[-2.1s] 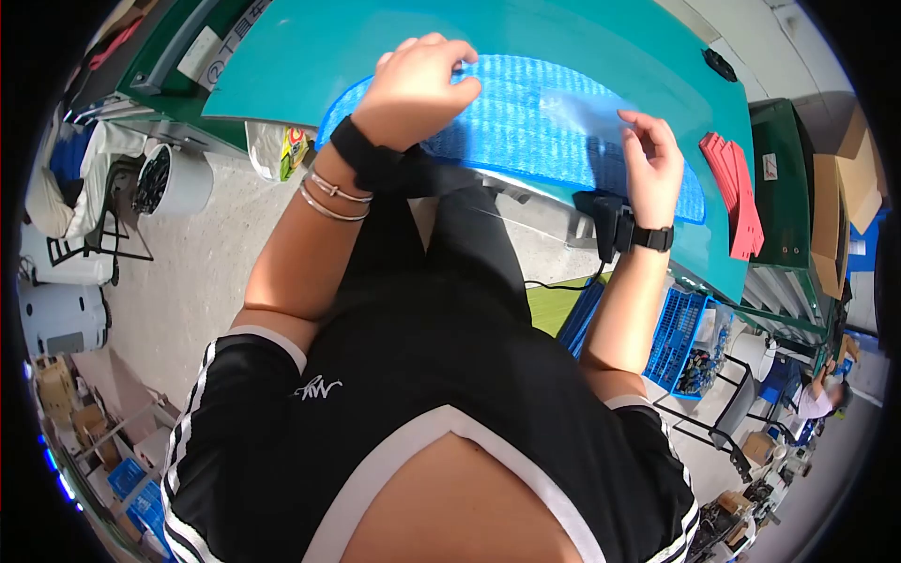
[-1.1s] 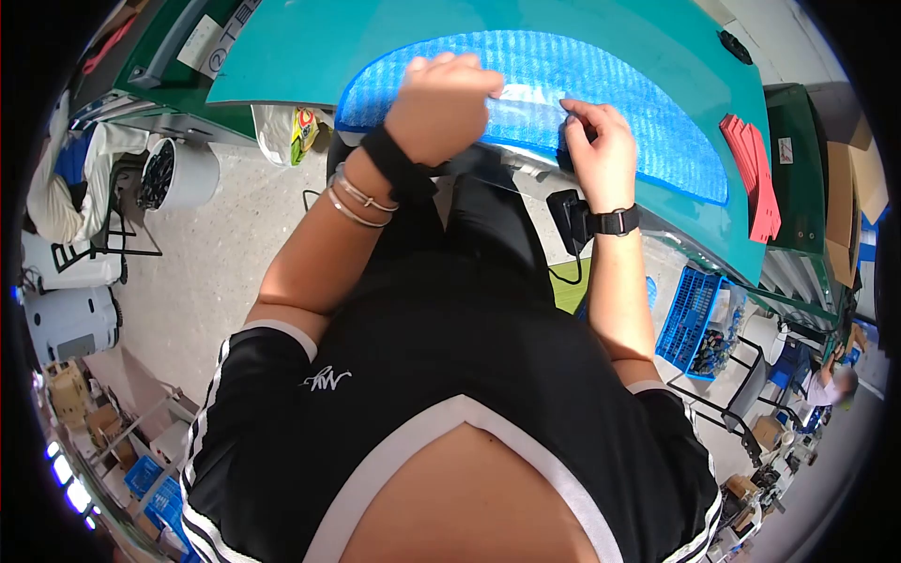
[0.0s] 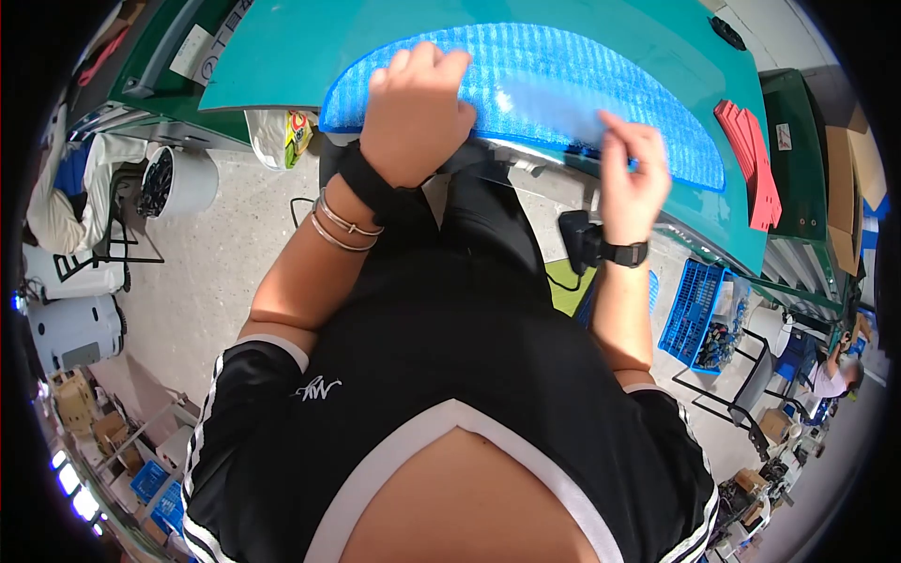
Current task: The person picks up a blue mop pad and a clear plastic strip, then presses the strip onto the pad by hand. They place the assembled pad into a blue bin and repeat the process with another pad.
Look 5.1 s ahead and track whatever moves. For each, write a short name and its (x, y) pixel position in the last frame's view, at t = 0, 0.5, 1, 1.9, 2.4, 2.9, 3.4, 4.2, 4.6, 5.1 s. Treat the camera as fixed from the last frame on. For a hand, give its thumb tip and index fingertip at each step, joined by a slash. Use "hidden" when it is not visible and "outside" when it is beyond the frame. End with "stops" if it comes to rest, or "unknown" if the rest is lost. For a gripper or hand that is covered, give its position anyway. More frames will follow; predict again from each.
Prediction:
clear plastic strip: (552, 108) (573, 98) (591, 89) (616, 144) (616, 127) (563, 122) (582, 127) (630, 151) (661, 157) (641, 123)
left hand: (457, 98)/(468, 73) (610, 101)/(619, 94) (526, 73)/(531, 63) (586, 142)/(595, 126) (583, 114)/(584, 90) (535, 111)/(542, 87) (534, 112)/(539, 91) (599, 138)/(599, 132) (626, 138)/(638, 119) (611, 134)/(628, 98)
right hand: (608, 135)/(602, 115) (629, 114)/(623, 101) (644, 108)/(638, 94) (639, 163)/(632, 147) (660, 157)/(659, 133) (586, 131)/(591, 115) (623, 142)/(632, 122) (715, 163)/(723, 150) (700, 163)/(710, 152) (624, 152)/(628, 143)

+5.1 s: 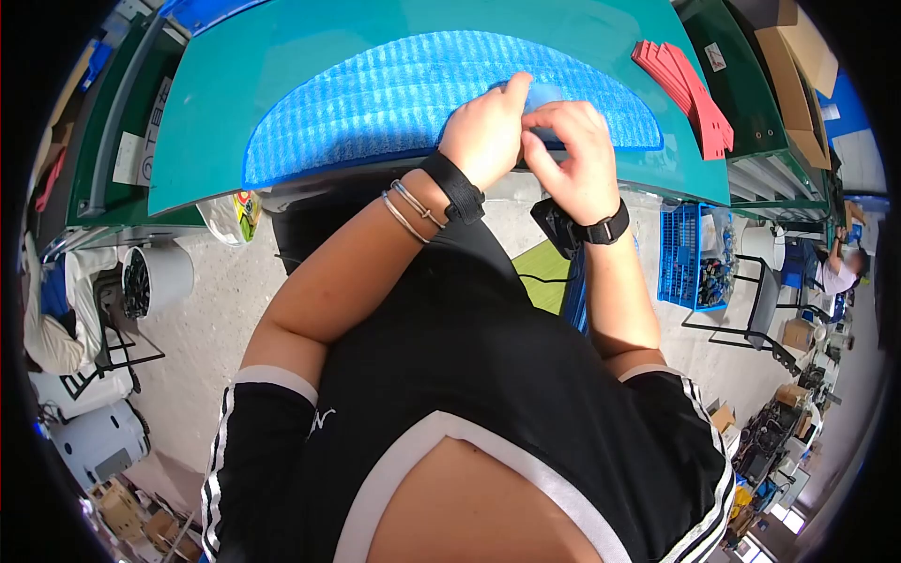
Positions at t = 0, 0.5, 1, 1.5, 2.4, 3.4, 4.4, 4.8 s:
clear plastic strip: (543, 101) (560, 128) (556, 125) (570, 116) (532, 103) (541, 78) (570, 77) (581, 76)
left hand: (520, 121)/(525, 79) (518, 118)/(521, 81) (517, 119)/(518, 86) (539, 107)/(533, 96) (504, 93)/(501, 83) (503, 65)/(492, 64) (583, 83)/(578, 73) (560, 48)/(556, 48)
right hand: (531, 138)/(533, 127) (597, 124)/(606, 109) (591, 143)/(593, 134) (599, 124)/(600, 107) (557, 106)/(555, 92) (570, 75)/(569, 68) (594, 88)/(595, 70) (608, 98)/(615, 77)

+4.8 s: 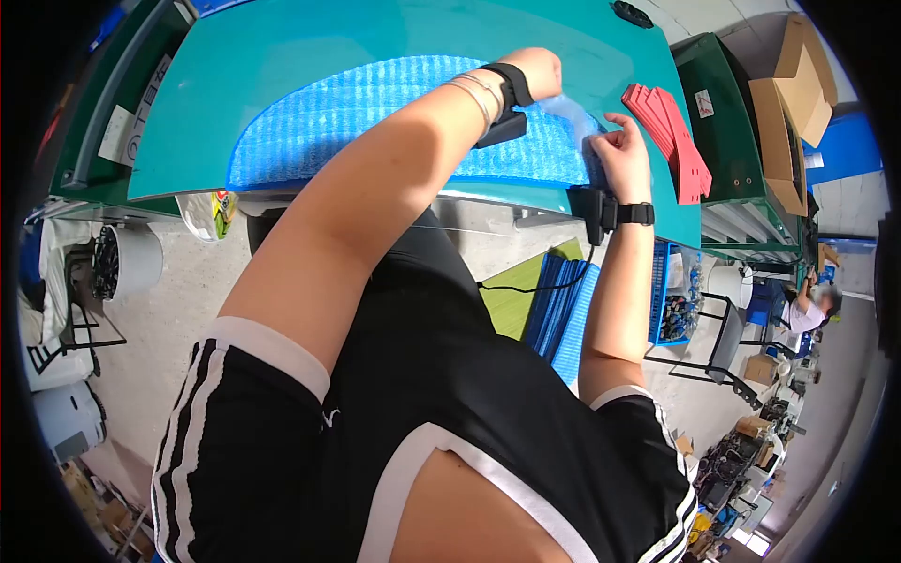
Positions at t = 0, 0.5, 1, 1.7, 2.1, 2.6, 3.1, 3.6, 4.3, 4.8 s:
clear plastic strip: (570, 115) (546, 111) (575, 125) (578, 162) (576, 145) (637, 143) (603, 139) (595, 129) (622, 154) (618, 166)
left hand: (554, 85)/(550, 84) (554, 95)/(545, 85) (573, 95)/(566, 91) (577, 126)/(572, 119) (575, 123)/(568, 118) (649, 119)/(642, 117) (587, 109)/(580, 105) (588, 112)/(578, 105) (618, 116)/(613, 112) (621, 135)/(611, 126)
right hand: (593, 139)/(603, 119) (558, 113)/(561, 107) (623, 163)/(622, 152) (620, 161)/(620, 152) (583, 175)/(588, 171) (632, 161)/(647, 138) (619, 164)/(630, 148) (615, 144)/(615, 140) (638, 168)/(645, 159) (683, 182)/(675, 170)

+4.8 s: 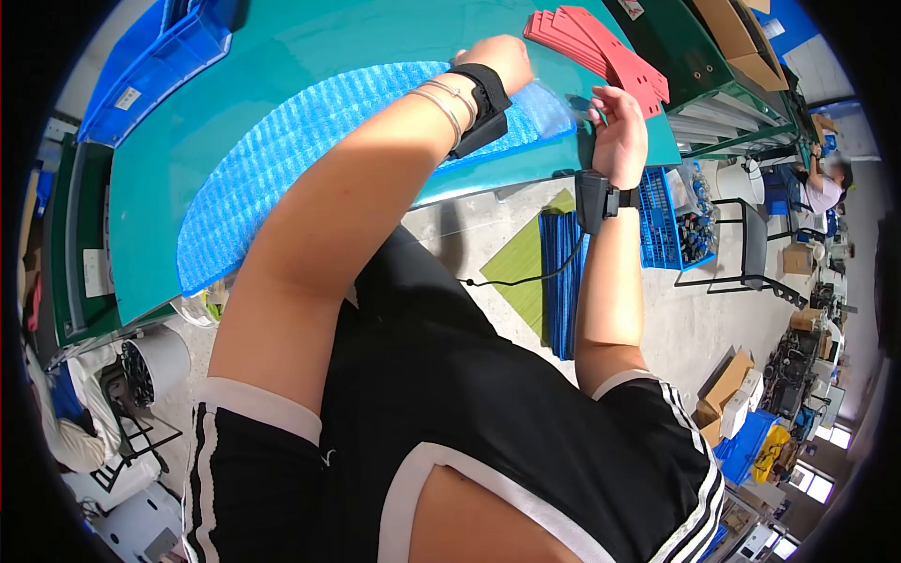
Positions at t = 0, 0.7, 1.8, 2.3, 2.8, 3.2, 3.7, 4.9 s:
clear plastic strip: (543, 108) (541, 111) (532, 129) (436, 199) (251, 320) (255, 320) (250, 328) (329, 307)
blue half-moon mop pad: (355, 127) (355, 127) (355, 127) (357, 136) (372, 138) (401, 94) hidden outside
left hand: (531, 74)/(516, 69) (533, 75)/(516, 70) (492, 119)/(491, 98) (408, 183)/(403, 169) (219, 330)/(189, 281) (233, 322)/(204, 266) (233, 326)/(199, 265) (297, 317)/(285, 240)
right hand: (619, 97)/(605, 88) (569, 144)/(569, 137) (561, 129)/(568, 116) (573, 116)/(574, 122) (556, 87)/(556, 77) (507, 45)/(494, 31) unknown

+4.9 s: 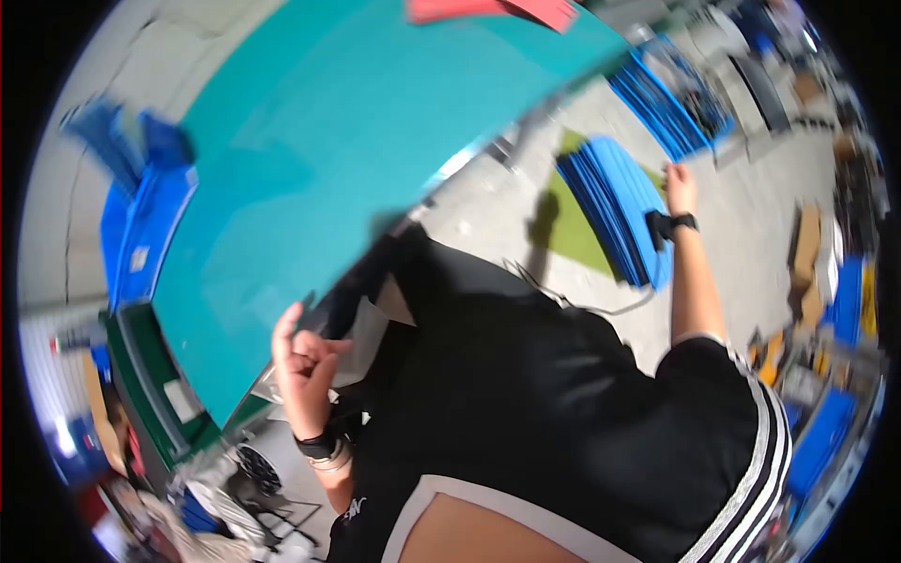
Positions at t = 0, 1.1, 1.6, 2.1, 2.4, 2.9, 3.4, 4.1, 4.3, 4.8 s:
clear plastic strip: (360, 338) (469, 278) (478, 287) (333, 536) (269, 374) (263, 276) (258, 319) (226, 292) stops
blue half-moon mop pad: (633, 200) (638, 198) (756, 166) (327, 105) (294, 207) (243, 242) stops
stack of blue mop pads: (134, 152) (134, 152) (134, 152) (134, 152) (134, 152) (134, 152) (134, 152) (111, 176) (105, 177) (119, 146)
left hand: (337, 357)/(300, 300) (467, 267)/(447, 206) (448, 289)/(444, 227) (270, 541)/(239, 528) (224, 398)/(212, 387) (229, 314)/(218, 304) (234, 345)/(222, 341) (175, 349)/(159, 340) (162, 328)/(148, 319) (164, 306)/(157, 292)
right hand: (667, 169)/(663, 174) (661, 240)/(648, 237) (765, 195)/(775, 192) (584, 10)/(543, 2) (370, 117)/(366, 127) (368, 159)/(391, 179) (243, 333)/(229, 328) (109, 184)/(114, 144) (93, 199)/(107, 120) (113, 149)/(129, 114)

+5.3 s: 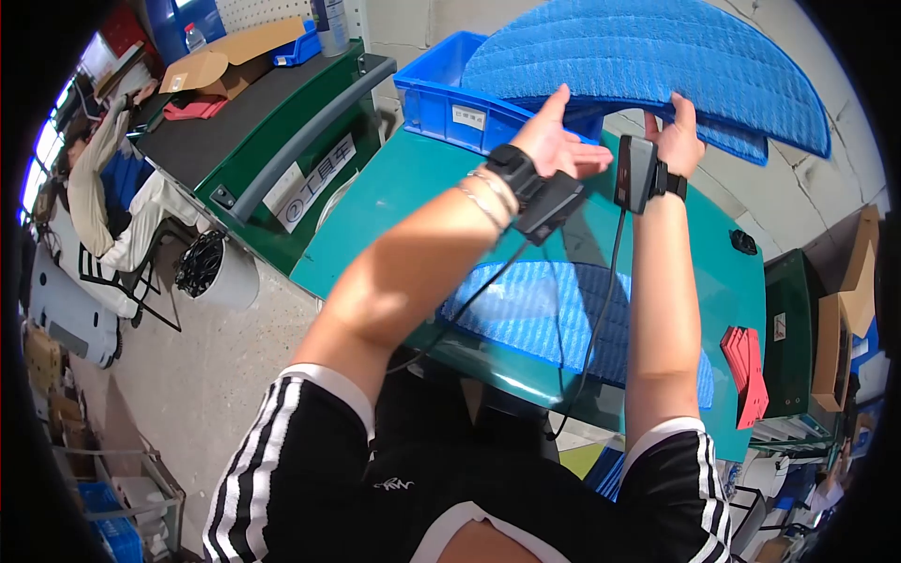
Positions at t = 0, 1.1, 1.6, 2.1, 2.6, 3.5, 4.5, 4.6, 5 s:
stack of blue mop pads: (648, 68) (665, 185) (649, 144) (575, 80) (560, 80) (559, 77) (538, 72) stops
left hand: (556, 80)/(573, 138) (508, 51)/(553, 48) (488, 35)/(517, 42) (503, 52)/(478, 57) (527, 38)/(519, 48) (480, 45)/(467, 45) (487, 37)/(471, 65) (490, 38)/(471, 67) (498, 45)/(476, 57)
right hand: (675, 92)/(672, 99) (806, 286)/(793, 231) (752, 115)/(715, 85) (696, 115)/(667, 103) (691, 123)/(667, 122) (691, 129)/(687, 127) (676, 107)/(680, 109) (667, 106)/(674, 110) (666, 109)/(666, 109)

